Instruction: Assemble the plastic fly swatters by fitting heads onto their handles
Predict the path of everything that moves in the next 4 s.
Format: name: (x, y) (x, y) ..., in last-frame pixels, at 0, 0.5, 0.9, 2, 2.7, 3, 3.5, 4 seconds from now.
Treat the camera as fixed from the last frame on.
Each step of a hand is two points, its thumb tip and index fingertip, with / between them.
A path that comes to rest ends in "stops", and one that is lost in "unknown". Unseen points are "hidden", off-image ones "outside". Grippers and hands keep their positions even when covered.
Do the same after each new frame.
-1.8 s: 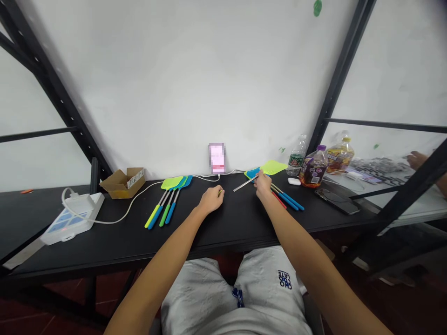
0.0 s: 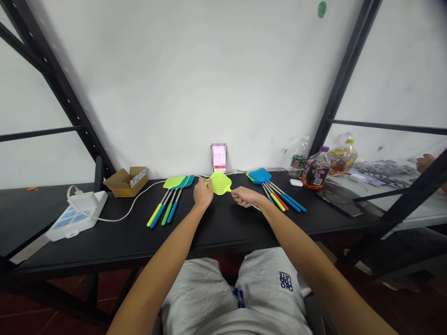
lime green fly swatter: (223, 186) (220, 185) (223, 186) (226, 187) (230, 180) (242, 177) (264, 171) (262, 169)
left hand: (209, 179)/(208, 182) (205, 179)/(205, 182) (205, 179)/(207, 183) (212, 181)/(214, 180) (219, 183)/(214, 180) (224, 189)/(224, 192) (226, 192)/(227, 194) (226, 192)/(228, 196)

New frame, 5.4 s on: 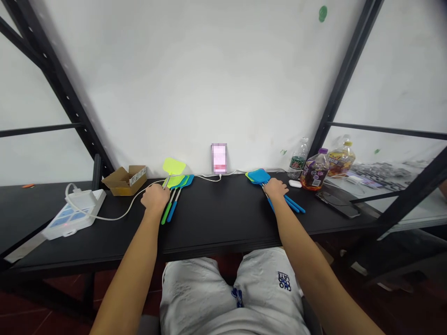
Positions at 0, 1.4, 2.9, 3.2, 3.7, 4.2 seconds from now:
lime green fly swatter: (170, 174) (166, 190) stops
blue fly swatter: (264, 180) (261, 180) (227, 185) (220, 190) (218, 188) (212, 186)
left hand: (167, 189)/(163, 192) (209, 190)/(205, 188) (203, 187)/(207, 185) (206, 183)/(204, 184) (206, 183)/(205, 185) (201, 182)/(199, 185)
right hand: (266, 185)/(273, 183) (252, 172)/(241, 181) (233, 190)/(234, 197) (229, 196)/(228, 202) (227, 195)/(231, 201) (225, 199)/(234, 201)

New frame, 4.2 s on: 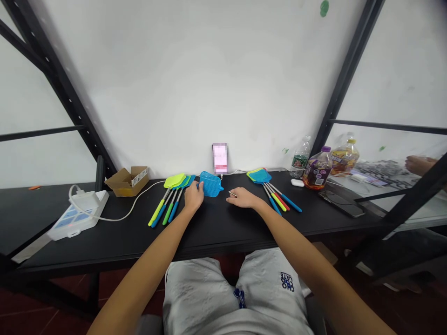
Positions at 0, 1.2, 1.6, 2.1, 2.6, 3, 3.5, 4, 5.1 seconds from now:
blue fly swatter: (213, 186) (219, 189) (219, 189) (222, 188) (257, 165) (260, 170) (257, 171) (248, 172) (163, 187)
left hand: (202, 182)/(201, 185) (207, 183)/(207, 187) (208, 183)/(208, 187) (211, 185)/(211, 187) (213, 193)/(214, 195) (220, 195)/(219, 201) (224, 196)/(224, 203) (225, 195)/(224, 201) (161, 198)/(155, 206)
right hand: (227, 199)/(236, 200) (227, 202)/(231, 201) (227, 202)/(231, 198) (227, 201)/(231, 199) (252, 168)/(247, 177) (253, 166)/(245, 176) (250, 166)/(244, 177) (236, 173)/(231, 184) (269, 189)/(271, 186)

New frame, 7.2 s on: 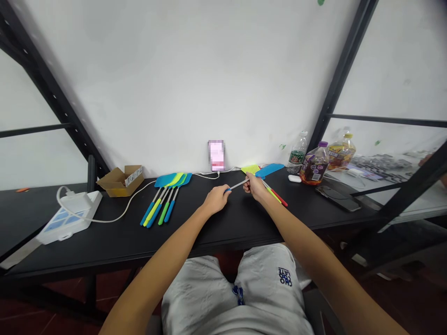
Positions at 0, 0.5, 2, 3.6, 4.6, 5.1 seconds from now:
blue fly swatter: (260, 174) (270, 167) (215, 184) (221, 188) (218, 188) (241, 165)
left hand: (230, 191)/(231, 194) (223, 190)/(222, 192) (206, 179)/(203, 181) (228, 192)/(228, 197) (213, 181)/(215, 183) (216, 182)/(218, 182)
right hand: (246, 171)/(249, 180) (258, 168)/(258, 173) (229, 188)/(240, 196) unknown

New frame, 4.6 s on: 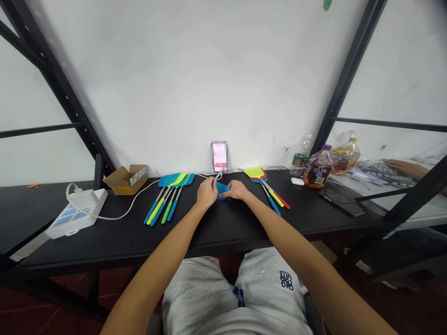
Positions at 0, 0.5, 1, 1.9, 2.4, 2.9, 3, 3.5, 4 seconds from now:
blue fly swatter: (221, 189) (244, 166) (243, 165) (240, 165) (240, 169) (238, 171) (238, 170) (172, 174) (163, 185)
lime green fly swatter: (260, 179) (260, 179) (260, 179) (260, 179) (260, 179) (260, 179) (260, 179) (260, 179) (261, 169)
left hand: (215, 181)/(218, 183) (218, 183)/(220, 183) (222, 185)/(224, 187) (220, 187)/(222, 190) (220, 188)/(222, 191) (219, 189)/(221, 193) (219, 188)/(222, 192) (166, 193)/(165, 198) (160, 197)/(158, 201)
right hand: (219, 196)/(229, 191) (244, 167)/(246, 171) (244, 166)/(244, 169) (242, 168)/(240, 173) (242, 169)/(243, 174) (239, 173)/(240, 179) (239, 172)/(240, 178) (261, 186)/(267, 181) (263, 182)/(266, 180)

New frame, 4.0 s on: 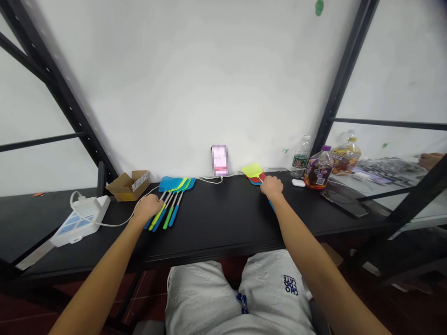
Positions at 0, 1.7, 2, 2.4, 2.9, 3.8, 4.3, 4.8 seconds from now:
lime green fly swatter: (258, 175) (227, 184) (222, 190) (219, 188) (218, 188) (219, 189) (221, 188) (258, 170)
left hand: (162, 203)/(159, 207) (211, 187)/(209, 187) (205, 179)/(203, 187) (208, 183)/(204, 186) (207, 183)/(203, 186) (208, 183)/(205, 184) (213, 180)/(209, 184) (221, 190)/(221, 192)
right hand: (264, 184)/(267, 182) (236, 192)/(238, 193) (232, 194)/(238, 198) (227, 193)/(240, 200) (229, 198)/(237, 201) (229, 200)/(238, 203) (228, 198)/(239, 200) (258, 163)/(250, 174)

